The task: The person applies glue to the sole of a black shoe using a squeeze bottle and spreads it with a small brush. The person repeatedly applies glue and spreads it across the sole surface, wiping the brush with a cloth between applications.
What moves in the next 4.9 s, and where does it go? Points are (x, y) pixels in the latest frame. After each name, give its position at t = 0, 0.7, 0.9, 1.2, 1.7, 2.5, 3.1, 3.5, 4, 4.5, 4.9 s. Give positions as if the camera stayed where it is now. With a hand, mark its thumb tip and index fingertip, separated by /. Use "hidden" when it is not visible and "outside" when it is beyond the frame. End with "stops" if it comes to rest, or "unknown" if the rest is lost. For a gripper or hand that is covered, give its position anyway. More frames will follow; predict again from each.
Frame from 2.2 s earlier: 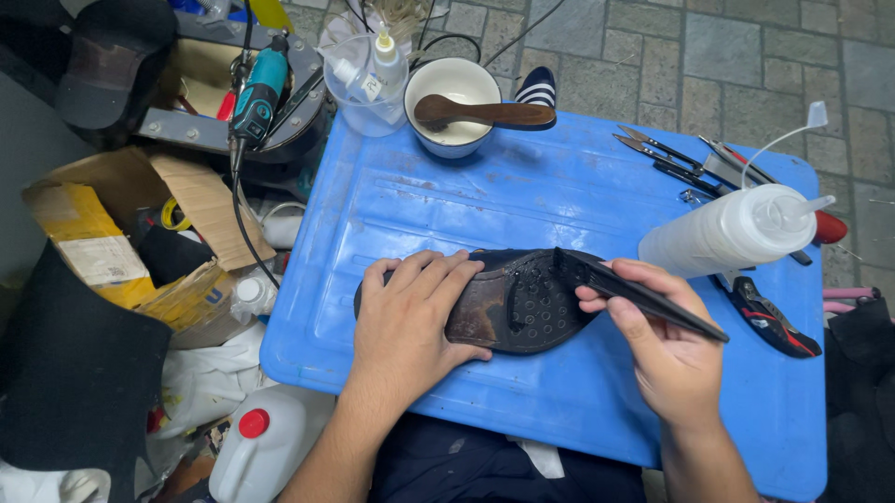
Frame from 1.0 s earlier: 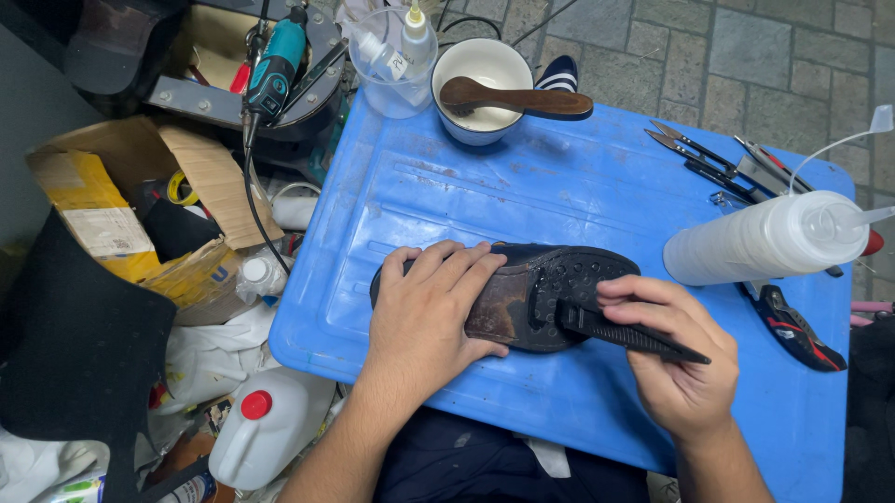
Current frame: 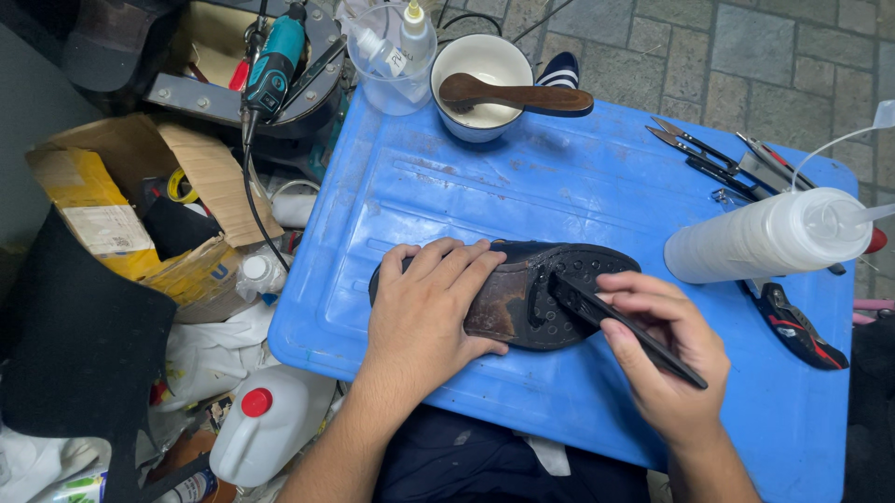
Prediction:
small black brush: (628, 330) (592, 363) (595, 336) (587, 355) (588, 330) (590, 359) (604, 352) (595, 368) (602, 365) (604, 372) (604, 360)
right hand: (605, 325)/(619, 303) (584, 358)/(575, 328) (586, 328)/(579, 304) (573, 342)/(569, 312) (576, 327)/(568, 301) (576, 346)/(567, 321) (586, 343)/(581, 319) (578, 357)/(573, 336) (586, 361)/(577, 335) (592, 366)/(580, 340) (589, 354)/(576, 332)

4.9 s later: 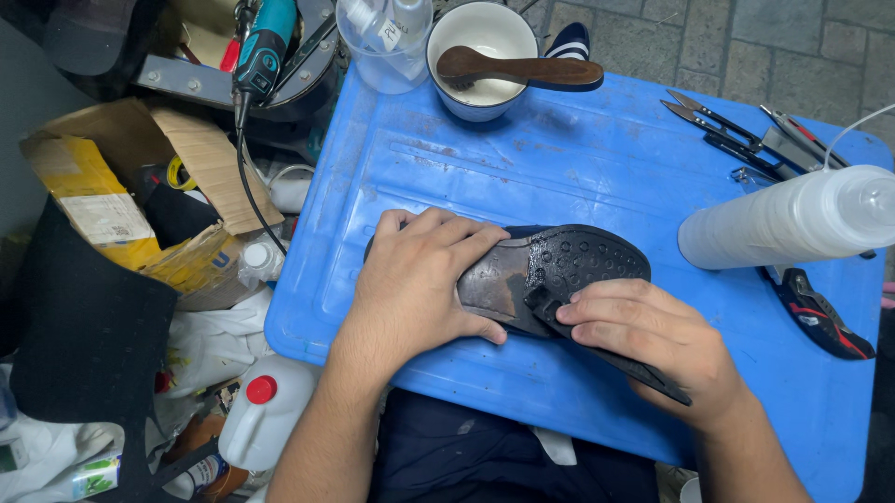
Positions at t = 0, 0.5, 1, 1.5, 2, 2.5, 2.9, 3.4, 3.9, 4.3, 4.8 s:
small black brush: (610, 352) (605, 350) (605, 367) (604, 374) (627, 345) (615, 362) (631, 352) (642, 300) (623, 254) (624, 258) (610, 279)
left hand: (497, 346)/(496, 233) (492, 349)/(495, 236) (491, 346)/(495, 236) (492, 347)/(496, 235) (492, 347)/(496, 234) (467, 349)/(504, 237) stops
right hand: (594, 346)/(580, 322) (591, 353)/(579, 329) (584, 370)/(572, 341) (587, 378)/(572, 350) (610, 341)/(600, 326) (595, 348)/(590, 334) (599, 346)/(593, 334) (616, 303)/(612, 299) (608, 259)/(596, 258) (606, 264)/(597, 262) (600, 285)/(587, 281)

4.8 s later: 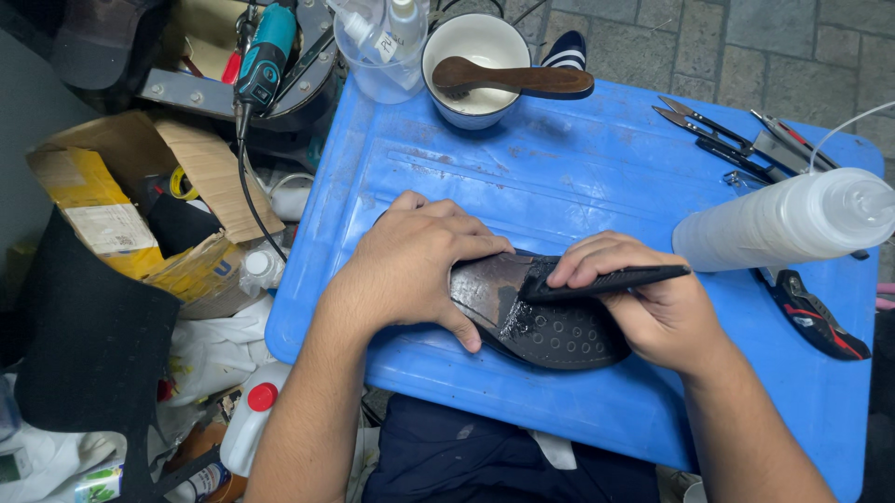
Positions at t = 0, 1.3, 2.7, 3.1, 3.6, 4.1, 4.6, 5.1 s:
small black brush: (606, 282) (586, 348) (616, 314) (619, 297) (652, 330) (676, 307) (664, 328) (664, 327)
left hand: (464, 358)/(503, 246) (462, 359)/(502, 247) (462, 360)/(502, 249) (463, 360)/(503, 251) (461, 361)/(502, 250) (475, 359)/(521, 294) (473, 365)/(492, 344) (448, 357)/(445, 347)
right hand: (596, 289)/(582, 285) (580, 348)/(564, 342) (608, 320)/(595, 313) (614, 309)/(601, 299) (636, 335)/(622, 322) (686, 316)/(667, 316) (668, 335)/(661, 341) (680, 330)/(666, 335)

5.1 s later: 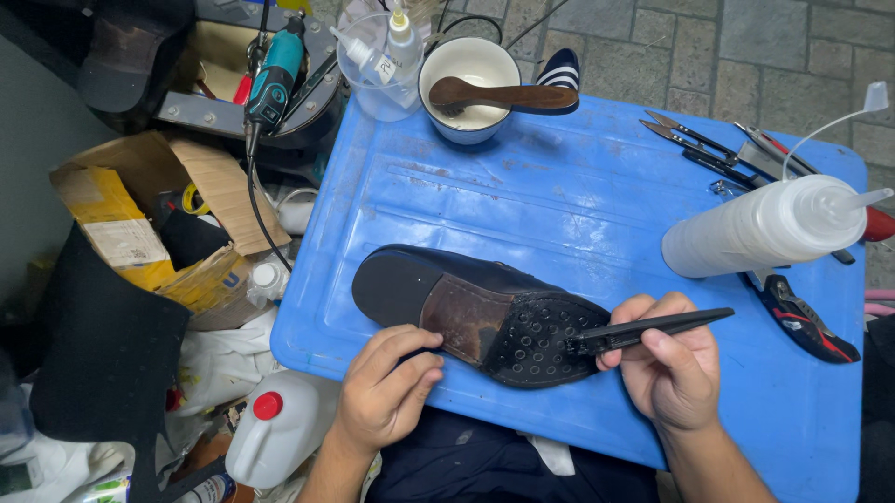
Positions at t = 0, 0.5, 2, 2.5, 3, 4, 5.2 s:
black leather shoe: (481, 313) (494, 295) (566, 276) (563, 268) (529, 289) stops
small black brush: (647, 330) (733, 351) (656, 388) (703, 372) (706, 354) (761, 401) (711, 471)
white wiping cloth: (552, 453) (552, 453) (552, 453) (552, 453) (552, 453) (584, 470) (651, 490)
left hand: (439, 364)/(436, 354) (422, 318)/(431, 277) (483, 183)/(517, 163) (485, 175)/(516, 163) (429, 314)/(424, 271) (570, 460)/(552, 453) (624, 493)/(623, 491)
right hand: (662, 332)/(650, 337) (787, 346)/(741, 359) (646, 363)/(584, 316) (731, 327)/(669, 293) (780, 345)/(712, 336) (789, 412)/(745, 375) (719, 482)/(683, 461)

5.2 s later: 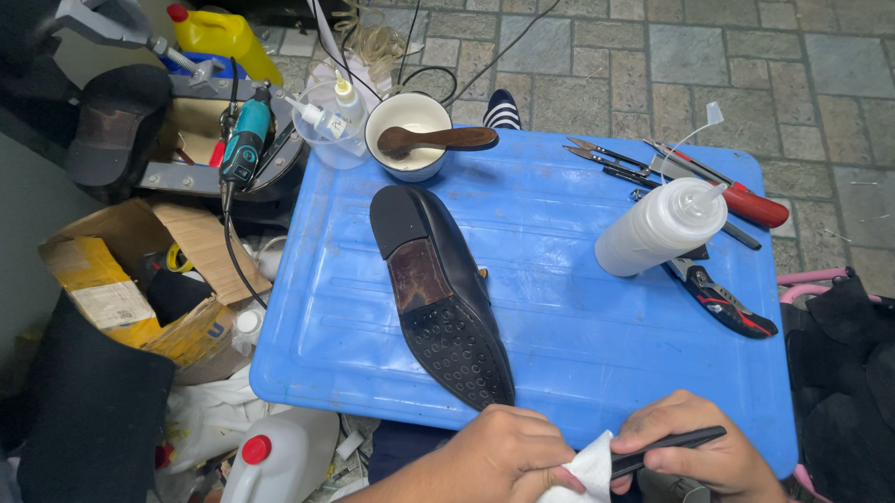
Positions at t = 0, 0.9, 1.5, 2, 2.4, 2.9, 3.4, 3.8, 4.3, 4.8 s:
black leather shoe: (439, 296) (439, 296) (439, 296) (439, 296) (434, 296) (488, 267) (490, 266) (478, 271) (469, 273) (467, 274)
small black brush: (649, 453) (664, 434) (713, 349) (627, 321) (631, 298) (684, 327) (649, 319) (634, 307) (628, 303) (623, 305)
large white glue squeeze bottle: (659, 228) (659, 228) (659, 228) (659, 228) (656, 227) (659, 268) (589, 252) (535, 250) (521, 249) (508, 253)
white wiping cloth: (587, 472) (577, 465) (526, 469) (499, 459) stops
left hand: (567, 480)/(566, 478) (541, 463)/(552, 439) (529, 456)/(513, 447) unknown
right hand: (656, 461)/(625, 447) (679, 433)/(649, 419) (717, 334)/(702, 319) (705, 261)/(592, 257) (703, 242)/(597, 240) (729, 296)/(660, 257) (645, 290)/(647, 243) (611, 277)/(635, 232) (597, 269)/(619, 228) (588, 270)/(614, 227)

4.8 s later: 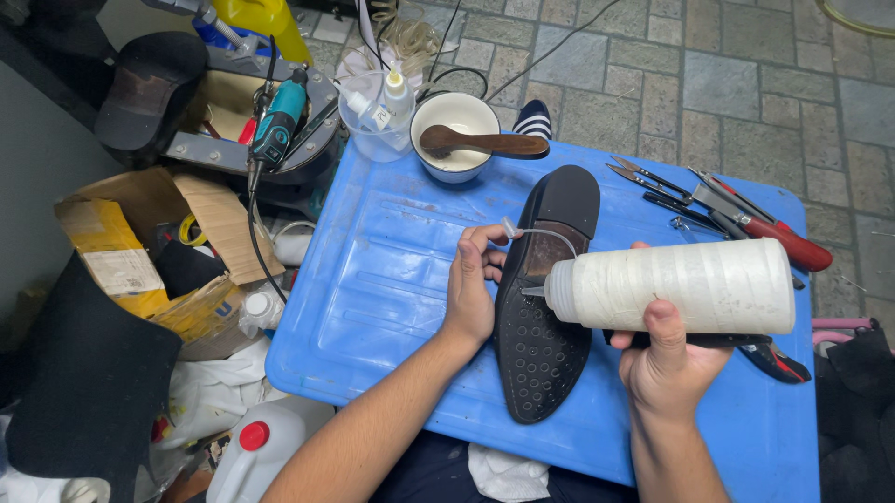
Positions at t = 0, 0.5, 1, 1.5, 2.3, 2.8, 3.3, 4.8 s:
small black brush: (689, 340) (689, 347) (686, 359) (690, 369) (693, 394) (698, 409) (687, 386) (633, 349)
large white glue squeeze bottle: (671, 288) (663, 296) (655, 309) (652, 322) (651, 352) (657, 367) (707, 336) (727, 272)
left hand: (462, 241)/(516, 234) (459, 241)/(516, 235) (454, 242)/(514, 234) (456, 240)/(514, 234) (457, 240)/(515, 235) (456, 239)/(513, 234) (461, 238)/(507, 231) (482, 241)/(519, 228)
right hand: (658, 299)/(684, 256) (655, 308)/(678, 262) (651, 328)/(671, 278) (648, 341)/(661, 291) (648, 372)/(654, 318) (653, 390)/(659, 328) (771, 350)/(704, 319) (597, 338)/(609, 319)

